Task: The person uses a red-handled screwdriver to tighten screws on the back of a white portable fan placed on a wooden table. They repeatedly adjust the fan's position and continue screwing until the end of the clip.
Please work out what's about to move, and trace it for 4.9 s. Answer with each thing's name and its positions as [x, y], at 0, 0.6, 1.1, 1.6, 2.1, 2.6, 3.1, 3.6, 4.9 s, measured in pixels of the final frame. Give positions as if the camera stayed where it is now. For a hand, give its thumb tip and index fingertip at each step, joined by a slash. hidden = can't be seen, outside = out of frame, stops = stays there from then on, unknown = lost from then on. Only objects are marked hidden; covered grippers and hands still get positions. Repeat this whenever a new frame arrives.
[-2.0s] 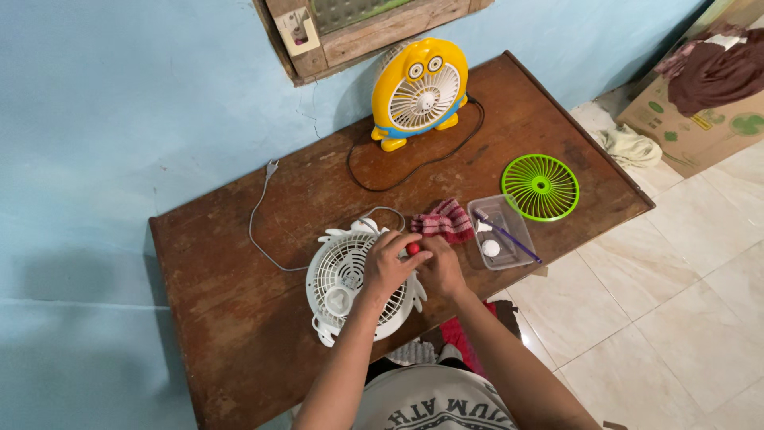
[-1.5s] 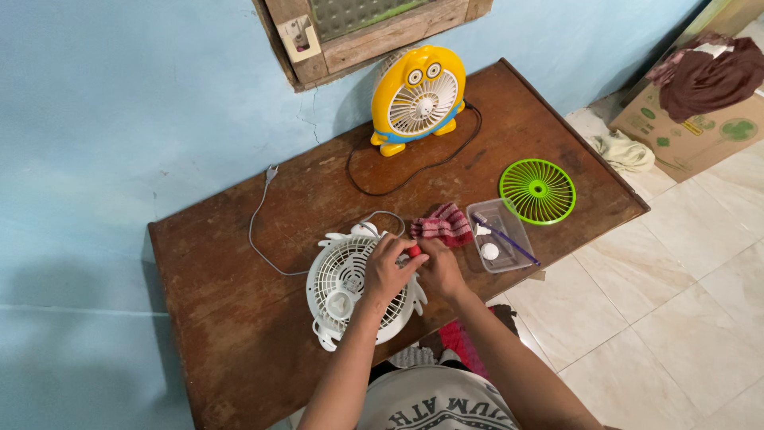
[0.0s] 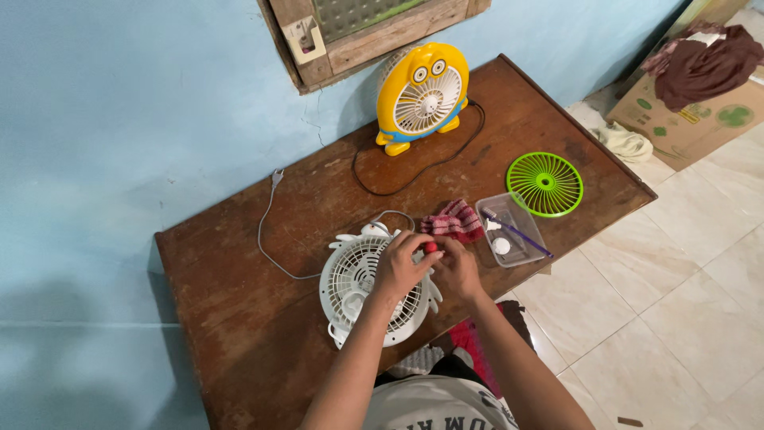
left hand: [438, 255]/[430, 240] [444, 253]/[446, 236] [444, 249]/[445, 231] [439, 252]/[436, 229] [431, 249]/[433, 232] [437, 252]/[424, 240] [446, 248]/[434, 234] [450, 251]/[439, 235] [445, 247]/[440, 230]

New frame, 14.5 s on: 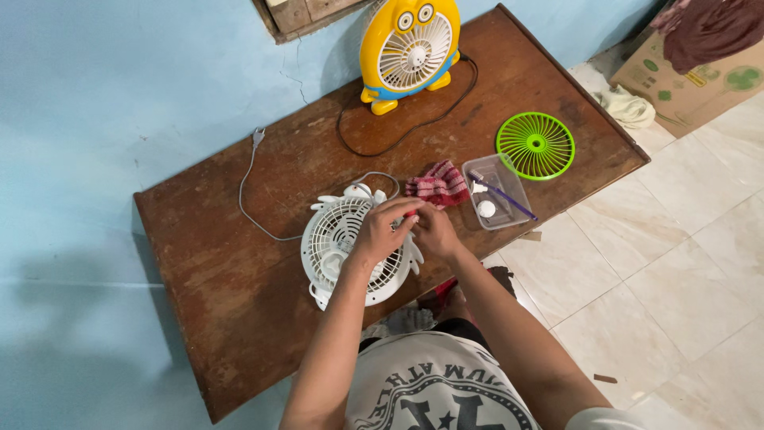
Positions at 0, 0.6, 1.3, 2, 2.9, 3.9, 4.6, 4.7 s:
white portable fan: [356, 250] [356, 250] [356, 250] [356, 250] [356, 250] [333, 257] [323, 258] [317, 257]
left hand: [418, 218]/[422, 201] [418, 216]/[411, 202] [418, 213]/[408, 191] [420, 214]/[408, 198] [408, 219]/[397, 202] [367, 270]/[370, 260] [375, 242]/[368, 223] [368, 245]/[363, 229]
right hand: [409, 223]/[408, 205] [407, 224]/[409, 209] [411, 220]/[411, 201] [409, 224]/[407, 203] [408, 225]/[402, 207] [403, 210]/[407, 200] [395, 214]/[396, 203] [397, 213]/[399, 202]

